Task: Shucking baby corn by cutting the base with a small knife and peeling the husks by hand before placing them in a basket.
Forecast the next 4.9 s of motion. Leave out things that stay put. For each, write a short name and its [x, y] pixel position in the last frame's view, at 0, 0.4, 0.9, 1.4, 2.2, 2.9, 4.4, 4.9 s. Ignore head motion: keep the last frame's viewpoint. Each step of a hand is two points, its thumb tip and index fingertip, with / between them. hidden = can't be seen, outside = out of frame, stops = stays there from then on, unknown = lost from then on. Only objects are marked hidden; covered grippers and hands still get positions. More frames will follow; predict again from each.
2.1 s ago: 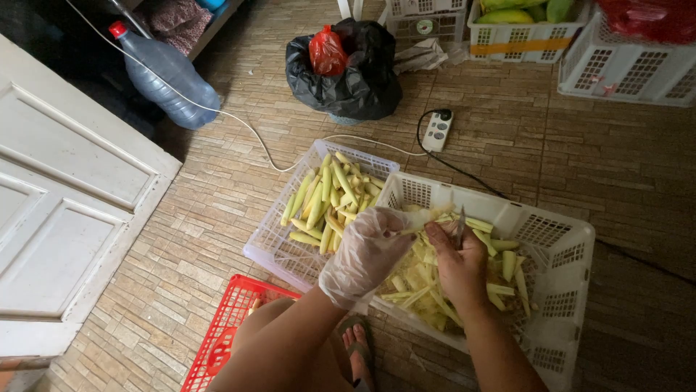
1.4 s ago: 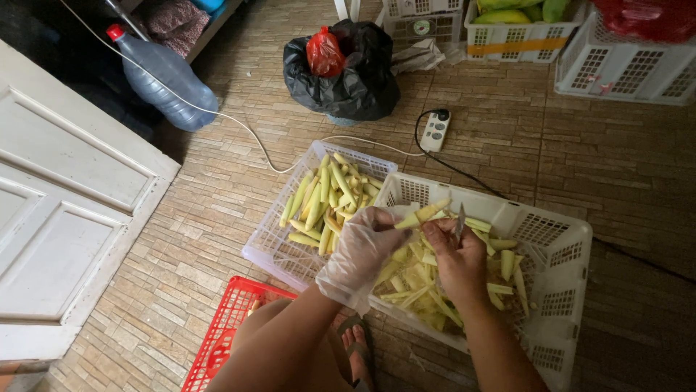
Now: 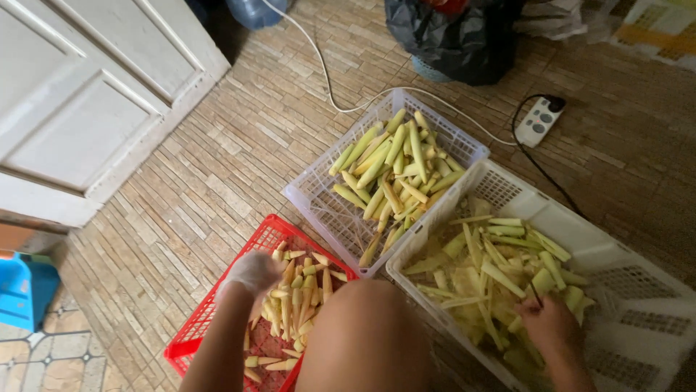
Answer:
small knife: [535, 296] [542, 308] [561, 295] [596, 271] [367, 255] [338, 267] [575, 273] hidden
baby corn with pale green husk: hidden hidden [410, 191] [540, 260] [348, 256] [340, 264] [566, 260] [578, 276]
left hand: [254, 273]/[252, 281] [371, 201]/[382, 200] [418, 201]/[413, 201] [532, 253]/[520, 251] [522, 259]/[505, 233] [597, 223]/[606, 209] [551, 280]/[549, 266] [572, 303]/[575, 277]
right hand: [520, 306]/[533, 319] [528, 321]/[548, 303] [518, 288]/[525, 272] [526, 275]/[559, 263] [533, 252]/[523, 240] [551, 272]/[535, 269] [583, 298]/[602, 253] [584, 298]/[598, 265]

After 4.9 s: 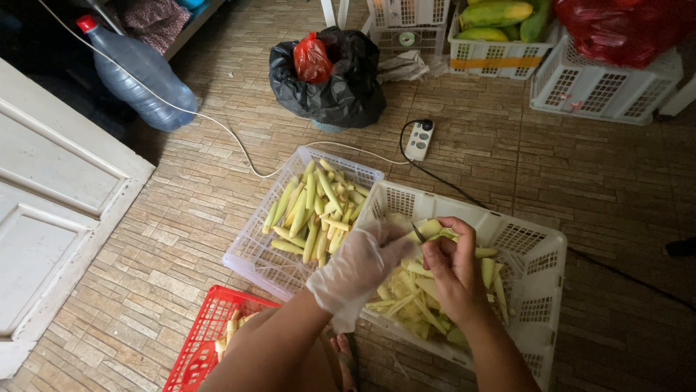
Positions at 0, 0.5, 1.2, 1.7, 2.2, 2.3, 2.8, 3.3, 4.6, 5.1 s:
small knife: hidden hidden [419, 238] [423, 243] [423, 242] [420, 242] [421, 252] [433, 247] hidden [443, 246]
baby corn with pale green husk: [419, 234] [408, 223] [411, 230] [414, 246] [403, 237] [401, 239] [407, 249] [400, 238] [382, 207] [399, 228]
left hand: [413, 251]/[415, 235] [403, 239]/[396, 227] [405, 245]/[404, 239] [410, 246]/[415, 247] [400, 231]/[402, 235] [401, 233]/[404, 238] [419, 259]/[422, 254] [399, 237]/[412, 223] [383, 216]/[384, 191] [401, 225]/[399, 219]
right hand: [429, 248]/[436, 224] [431, 248]/[430, 212] [428, 248]/[431, 220] [433, 254]/[438, 227] [435, 250]/[429, 213] [435, 251]/[428, 215] [432, 254]/[426, 227] [443, 252]/[425, 220] [423, 246]/[414, 226] [416, 247]/[418, 247]

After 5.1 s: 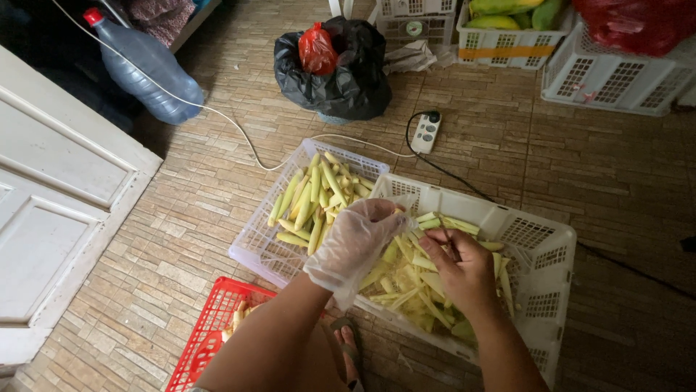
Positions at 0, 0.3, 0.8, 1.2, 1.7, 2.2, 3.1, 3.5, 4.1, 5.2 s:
small knife: [449, 240] [451, 242] [451, 238] [452, 239] [449, 235] [431, 252] [473, 230] [450, 240] [466, 237] [454, 262]
baby corn with pale green husk: [405, 221] [409, 228] [414, 235] [414, 225] [419, 233] [416, 233] [422, 228] [431, 225] [438, 229] hidden
left hand: [407, 218]/[404, 212] [414, 228]/[409, 215] [415, 239]/[419, 222] [423, 233]/[421, 216] [409, 239]/[414, 226] [413, 235]/[410, 229] [417, 234]/[412, 224] [427, 241]/[416, 231] [426, 241]/[418, 228] [238, 338]/[225, 341]
right hand: [422, 241]/[424, 241] [430, 237]/[427, 243] [424, 244]/[429, 244] [430, 237]/[441, 240] [432, 245]/[434, 229] [438, 243]/[429, 237] [447, 231]/[440, 231] [444, 233]/[440, 231] [436, 230]/[448, 252] [442, 273]/[452, 276]

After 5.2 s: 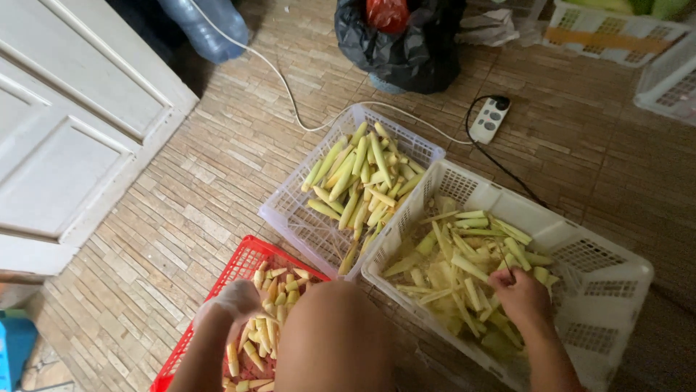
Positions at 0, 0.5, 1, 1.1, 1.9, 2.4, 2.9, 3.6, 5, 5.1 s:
small knife: [509, 272] [504, 281] hidden hidden hidden [525, 256] [578, 246] [494, 228] [489, 238] [489, 236]
small pale baby corn: hidden [385, 191] [270, 236] [253, 257] hidden hidden hidden hidden hidden hidden
baby corn with yellowish husk: hidden hidden hidden hidden [356, 226] [471, 240] [497, 243] [479, 219] stops
left hand: [269, 306]/[255, 305] [367, 203]/[380, 195] [276, 246]/[281, 233] [266, 275]/[263, 259] [343, 227]/[355, 222] [466, 258]/[464, 250] [498, 268]/[496, 234] [469, 233]/[475, 212] [470, 235]/[465, 214] [471, 235]/[465, 215]
right hand: [493, 281]/[503, 286] [486, 287]/[495, 276] [497, 286]/[504, 280] [494, 285]/[502, 280] [505, 277]/[513, 268] [472, 264]/[489, 244] [528, 243]/[539, 237] [507, 242]/[501, 203] [507, 251]/[511, 205] [507, 250]/[510, 204]

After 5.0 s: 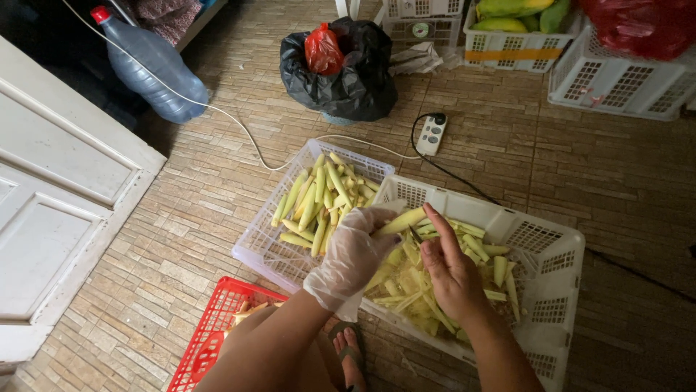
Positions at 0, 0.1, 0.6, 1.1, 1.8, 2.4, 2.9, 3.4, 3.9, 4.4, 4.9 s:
small knife: [415, 237] [414, 236] [417, 235] [419, 235] [422, 234] [424, 237] [431, 241] [439, 247] [419, 241] [414, 238] [426, 240]
baby corn with yellowish husk: [401, 222] [400, 220] [409, 226] [421, 232] [408, 219] [421, 230] [410, 258] [405, 239] [400, 226] [396, 219] [378, 204]
left hand: [398, 237]/[392, 220] [398, 237]/[391, 221] [405, 243]/[400, 230] [407, 245]/[416, 233] [412, 238]/[399, 225] [411, 246]/[412, 239] [412, 255]/[414, 249] [406, 242]/[415, 233] [397, 235]/[401, 218] [394, 228]/[398, 212] [384, 212]/[380, 192]
right hand: [430, 245]/[429, 206] [428, 244]/[427, 205] [430, 242]/[433, 210] [444, 241]/[443, 211] [435, 244]/[434, 207] [434, 246]/[442, 219] [436, 253]/[434, 232] [452, 245]/[431, 217] [429, 245]/[411, 223] [421, 250]/[411, 215] [430, 244]/[423, 223]

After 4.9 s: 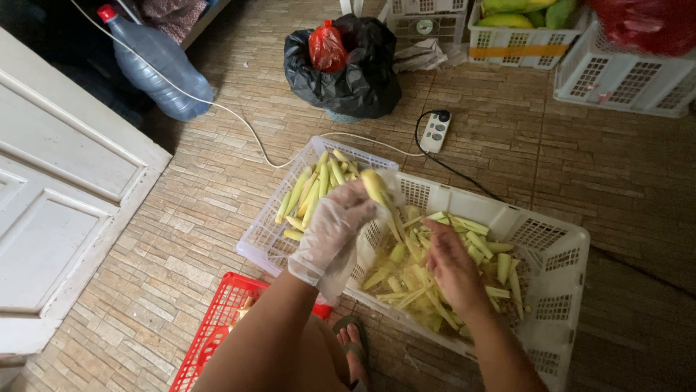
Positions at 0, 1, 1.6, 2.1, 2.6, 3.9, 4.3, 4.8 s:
small knife: [429, 234] [453, 236] [443, 245] [429, 245] hidden [454, 264] [450, 265] hidden
baby corn with yellowish husk: [381, 197] [410, 231] [409, 224] [426, 221] [431, 229] hidden hidden hidden
unpeeled baby corn: hidden hidden hidden hidden hidden [284, 227] [291, 223] [300, 186]
left hand: [386, 206]/[382, 186] [406, 232]/[415, 221] [398, 222]/[408, 211] [415, 225]/[413, 221] [416, 232]/[416, 230] [243, 279]/[268, 261] [310, 241]/[308, 244] [297, 186]/[298, 177]
right hand: [432, 239]/[425, 218] [433, 240]/[444, 260] [431, 244]/[429, 234] [438, 247]/[434, 238] [429, 236]/[441, 262] [437, 274]/[455, 265] [437, 273]/[447, 263] [426, 243]/[421, 236]

